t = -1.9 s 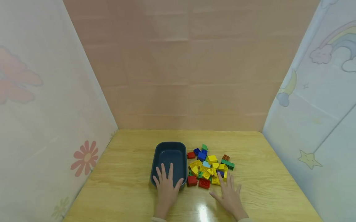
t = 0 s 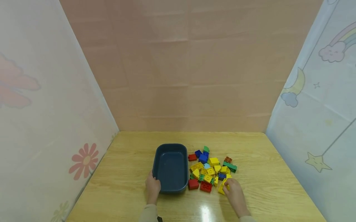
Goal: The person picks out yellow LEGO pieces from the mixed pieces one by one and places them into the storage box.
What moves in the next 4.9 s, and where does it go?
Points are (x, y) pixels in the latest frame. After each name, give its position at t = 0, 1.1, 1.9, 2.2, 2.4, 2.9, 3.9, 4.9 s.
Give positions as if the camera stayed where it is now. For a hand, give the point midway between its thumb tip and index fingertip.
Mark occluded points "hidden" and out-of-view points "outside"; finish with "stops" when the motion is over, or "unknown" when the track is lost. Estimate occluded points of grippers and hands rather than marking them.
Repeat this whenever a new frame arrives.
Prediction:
yellow square LEGO brick: (225, 182) (175, 180) (172, 188) stops
yellow square LEGO brick: (221, 190) (221, 190) (221, 190) (221, 190) (221, 190) (221, 190) (222, 192) (216, 183)
right hand: (228, 190) (176, 187) (176, 192) (175, 191) (176, 186) (200, 179) (224, 196) (216, 187)

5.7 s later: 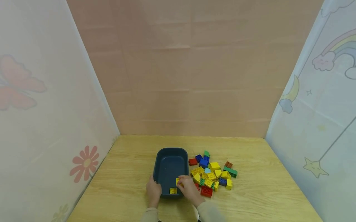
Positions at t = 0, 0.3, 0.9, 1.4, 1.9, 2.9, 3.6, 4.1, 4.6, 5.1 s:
yellow square LEGO brick: (179, 182) (176, 186) (176, 191) stops
yellow square LEGO brick: (230, 184) (230, 184) (230, 184) (230, 184) (230, 184) hidden (228, 183) (228, 183) (230, 182) (224, 178)
right hand: (179, 189) (176, 193) (176, 197) (179, 197) (182, 186) (218, 182) (230, 185) (230, 186) (232, 184) (225, 179)

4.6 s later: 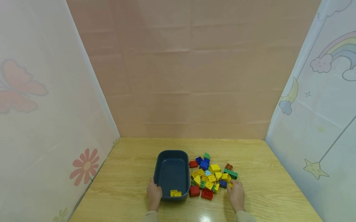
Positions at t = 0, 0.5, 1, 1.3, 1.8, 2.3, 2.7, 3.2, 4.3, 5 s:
yellow square LEGO brick: (231, 184) (224, 180) (207, 178) (196, 178) (184, 184) (180, 188) stops
right hand: (233, 186) (226, 181) (207, 179) (196, 181) (183, 189) (179, 196) (179, 198) (179, 196) (208, 184) (210, 190)

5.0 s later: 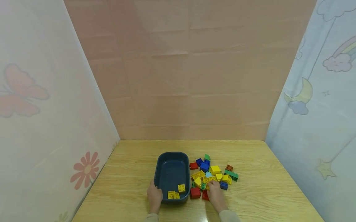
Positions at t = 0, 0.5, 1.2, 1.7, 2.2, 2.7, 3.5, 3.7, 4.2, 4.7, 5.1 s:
yellow square LEGO brick: (209, 186) (207, 183) (192, 180) (182, 186) (181, 191) (181, 193) stops
right hand: (211, 191) (208, 189) (193, 185) (184, 192) (184, 197) (184, 200) (187, 189) (195, 183) (208, 180) (211, 184) (212, 185)

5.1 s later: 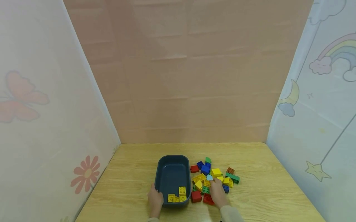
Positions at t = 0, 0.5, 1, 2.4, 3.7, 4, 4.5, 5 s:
small yellow LEGO brick: (212, 183) (212, 183) (209, 180) (183, 194) stops
right hand: (214, 188) (214, 187) (209, 183) (184, 201) (192, 184) (197, 184) (199, 189) (200, 183)

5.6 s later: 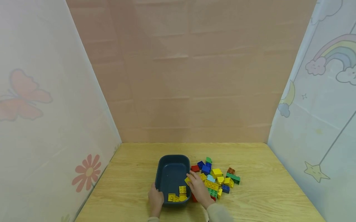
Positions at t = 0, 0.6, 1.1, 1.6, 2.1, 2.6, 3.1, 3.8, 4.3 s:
yellow LEGO brick: (188, 181) (183, 186) (181, 190) (181, 193) stops
right hand: (189, 181) (185, 192) (183, 197) (184, 196) (196, 181) (212, 172) (215, 174) stops

